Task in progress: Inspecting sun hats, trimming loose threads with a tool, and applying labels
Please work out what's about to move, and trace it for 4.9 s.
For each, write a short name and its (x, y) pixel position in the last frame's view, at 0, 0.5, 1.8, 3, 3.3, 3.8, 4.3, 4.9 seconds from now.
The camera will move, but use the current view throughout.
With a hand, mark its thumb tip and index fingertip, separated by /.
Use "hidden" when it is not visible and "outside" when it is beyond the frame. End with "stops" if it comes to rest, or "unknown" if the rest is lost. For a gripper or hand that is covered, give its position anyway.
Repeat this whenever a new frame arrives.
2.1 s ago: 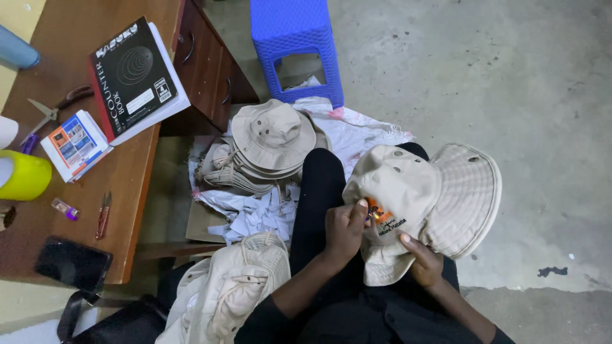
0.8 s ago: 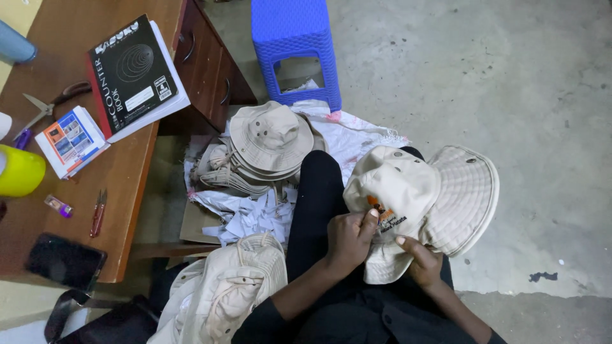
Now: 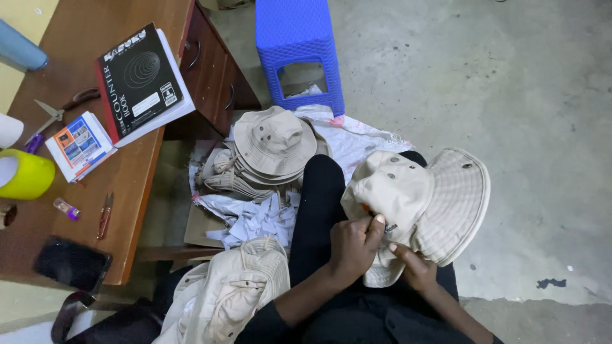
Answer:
beige embroidered sun hat: (413, 210) (411, 211) (387, 205) (385, 202) (377, 207) (373, 206) (365, 214) (368, 204)
blue lighter: hidden hidden (409, 266) (129, 184) stops
white embroidery backing paper: hidden hidden hidden (390, 229) (390, 227) (379, 230) (375, 237) (376, 226)
left hand: (381, 220)/(372, 238) (379, 219)/(370, 236) (411, 259)/(417, 249) (378, 217)/(382, 221) (373, 229)/(371, 227) (282, 198)/(284, 199) (360, 240)/(357, 241) (366, 234)/(358, 226)
right hand: (396, 253)/(394, 244) (395, 252)/(393, 245) (406, 227)/(388, 220) (377, 276)/(370, 247) (387, 253)/(387, 242) (384, 246)/(396, 206) (380, 232)/(380, 226) (387, 219)/(390, 219)

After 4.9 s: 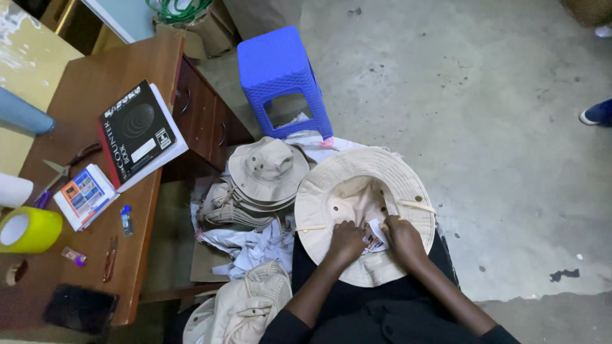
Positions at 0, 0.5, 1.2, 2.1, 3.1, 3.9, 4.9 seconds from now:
beige embroidered sun hat: (364, 215) (359, 200) (356, 216) (372, 225) (390, 220) (396, 219) (390, 215)
white embroidery backing paper: (376, 236) (370, 222) (362, 242) (379, 252) (370, 254) stops
left hand: (368, 245)/(359, 238) (339, 216)/(342, 220) (343, 229)/(339, 214) (356, 234)/(355, 235) (352, 226)/(364, 221) (363, 231)/(354, 217) (355, 235)/(357, 238)
right hand: (384, 227)/(388, 227) (393, 219)/(392, 218) (357, 230)/(354, 227) (369, 232)/(365, 237) (364, 238)/(366, 230) (362, 220)/(363, 224) (356, 228)/(357, 224)

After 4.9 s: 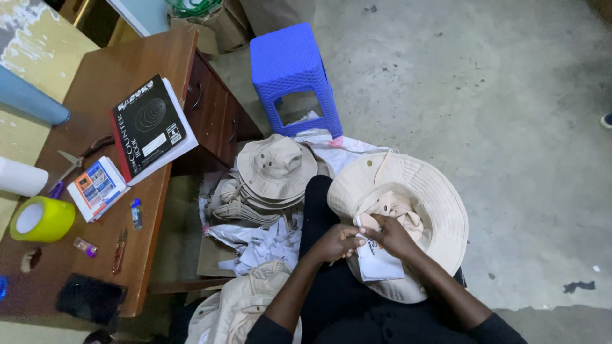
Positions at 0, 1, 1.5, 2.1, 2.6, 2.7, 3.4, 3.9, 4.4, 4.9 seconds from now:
beige embroidered sun hat: (398, 224) (398, 232) (409, 218) (402, 225) (402, 225) (400, 225) (434, 222) (426, 219) (418, 219) (353, 240)
white embroidery backing paper: (379, 260) (370, 256) (369, 272) (388, 260) (376, 262) (379, 260) (271, 238) hidden hidden hidden
left hand: (361, 241)/(363, 244) (365, 244)/(359, 244) (358, 246)/(355, 255) (383, 249)/(378, 238) (376, 252)/(364, 253) (379, 251)/(369, 235) (259, 227)/(259, 224) (265, 223)/(265, 225) (258, 230)/(244, 226) (362, 263)/(346, 221)
right hand: (363, 234)/(364, 230) (359, 229)/(363, 228) (377, 204)/(380, 210) (364, 224)/(372, 230) (365, 223)/(368, 228) (362, 224)/(366, 229) (400, 212)/(400, 218) (398, 212)/(402, 221) (408, 208)/(413, 224) (371, 206)/(365, 203)

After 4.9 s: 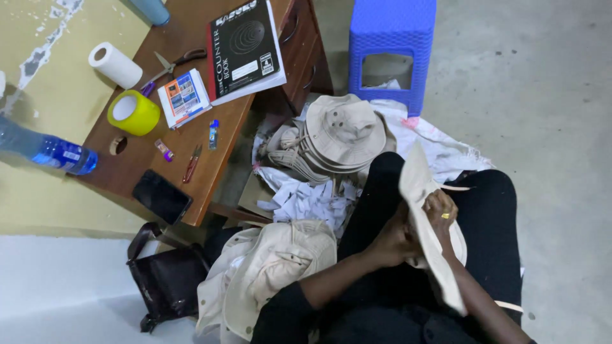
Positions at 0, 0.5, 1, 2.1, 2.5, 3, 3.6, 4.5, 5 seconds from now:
beige embroidered sun hat: (430, 227) (331, 257) (296, 269) (334, 254) stops
stack of beige sun hats: (344, 133) (344, 133) (344, 133) (389, 77) (499, 220) (506, 206) (490, 195) (492, 212) (551, 209)
beige embroidered sun hat: hidden hidden hidden hidden (385, 121) (377, 135) (385, 99) (399, 125) (467, 85)
beige embroidered sun hat: hidden hidden hidden hidden (417, 142) (417, 142) (417, 142) (461, 133) (496, 126)
left hand: (424, 251)/(418, 202) (311, 236)/(307, 207) (309, 236)/(307, 235) (368, 108)/(373, 105) (429, 251)/(435, 241) (358, 154)/(349, 151) (379, 124)/(381, 121) (402, 164)/(403, 157) (453, 142)/(448, 139)
right hand: (449, 194)/(443, 189) (503, 203)/(495, 203) (461, 213)/(457, 216) (492, 192)/(487, 192) (476, 211)/(501, 176) (442, 214)/(452, 200) (441, 214)/(448, 202) (454, 238)/(448, 228) (517, 217)/(509, 216)

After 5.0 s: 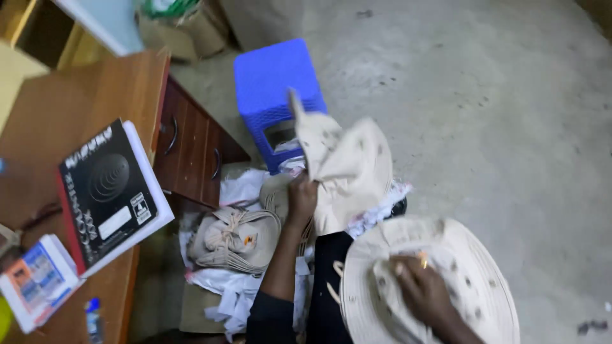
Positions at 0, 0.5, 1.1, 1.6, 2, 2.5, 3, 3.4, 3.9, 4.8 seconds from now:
stack of beige sun hats: (427, 287) outside stops
beige embroidered sun hat: (314, 137) (422, 250) outside outside outside hidden outside (405, 313) outside outside
beige embroidered sun hat: (356, 177) (470, 286) (528, 340) stops
left hand: (321, 181)/(316, 178) (408, 291)/(392, 264) (258, 335)/(261, 315) (344, 316)/(341, 256) (337, 331)/(339, 309) outside outside (221, 332)/(227, 331) outside outside
right hand: (399, 272)/(391, 266) (499, 275)/(492, 274) outside/(567, 313) (344, 286)/(349, 277) outside/(325, 338) unknown

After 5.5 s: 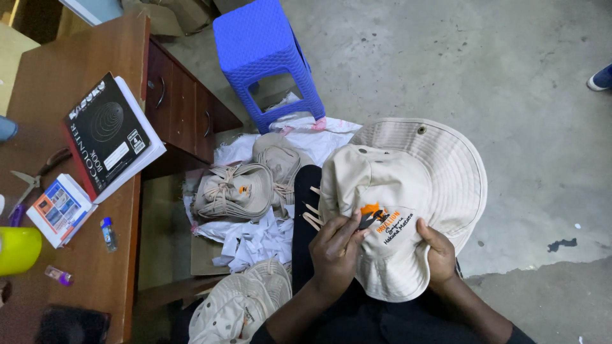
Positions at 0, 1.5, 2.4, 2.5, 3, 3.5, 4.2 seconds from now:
beige embroidered sun hat: (387, 218) (378, 225) stops
left hand: (364, 230)/(360, 211) (360, 229)/(367, 217) stops
right hand: (423, 226)/(407, 222) (426, 229)/(408, 225) (414, 228)/(385, 228) (416, 230)/(399, 230) (414, 232)/(399, 232) (409, 236)/(397, 233) (411, 229)/(393, 231)

